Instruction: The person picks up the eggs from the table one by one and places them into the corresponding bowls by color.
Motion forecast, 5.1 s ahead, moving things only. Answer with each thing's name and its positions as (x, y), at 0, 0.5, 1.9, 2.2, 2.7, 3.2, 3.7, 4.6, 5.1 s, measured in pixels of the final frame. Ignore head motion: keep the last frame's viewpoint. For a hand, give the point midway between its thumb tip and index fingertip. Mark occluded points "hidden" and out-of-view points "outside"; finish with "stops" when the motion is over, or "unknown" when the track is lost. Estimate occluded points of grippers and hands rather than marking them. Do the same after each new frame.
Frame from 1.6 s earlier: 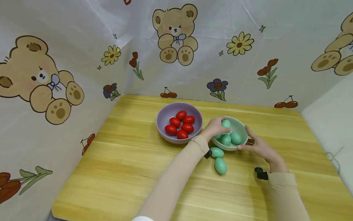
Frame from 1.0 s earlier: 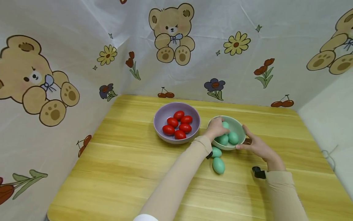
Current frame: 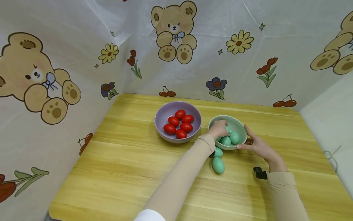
mint green egg: (218, 165) (218, 165) (218, 165) (218, 165) (218, 167) (218, 170) (216, 170) (225, 153) (223, 136)
left hand: (232, 130) (231, 126) (221, 147) (223, 158) (228, 168) (225, 171) (223, 173) (231, 156) (231, 137)

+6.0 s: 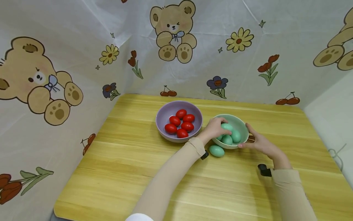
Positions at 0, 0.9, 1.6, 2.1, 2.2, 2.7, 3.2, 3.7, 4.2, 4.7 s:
left hand: (233, 128) (234, 130) (233, 128) (232, 126) (232, 126) (230, 124) (223, 126) (217, 131) (217, 141) (219, 148)

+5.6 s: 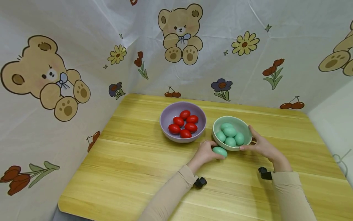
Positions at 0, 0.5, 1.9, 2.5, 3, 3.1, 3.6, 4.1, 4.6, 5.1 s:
mint green egg: (220, 152) (220, 154) (226, 141) (229, 135) stops
left hand: (225, 153) (226, 155) (232, 140) (236, 135) (236, 136) stops

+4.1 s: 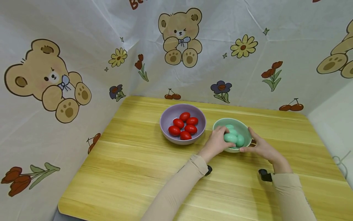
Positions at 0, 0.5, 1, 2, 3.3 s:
left hand: (236, 139) (235, 139) (234, 139) (232, 138) (176, 124)

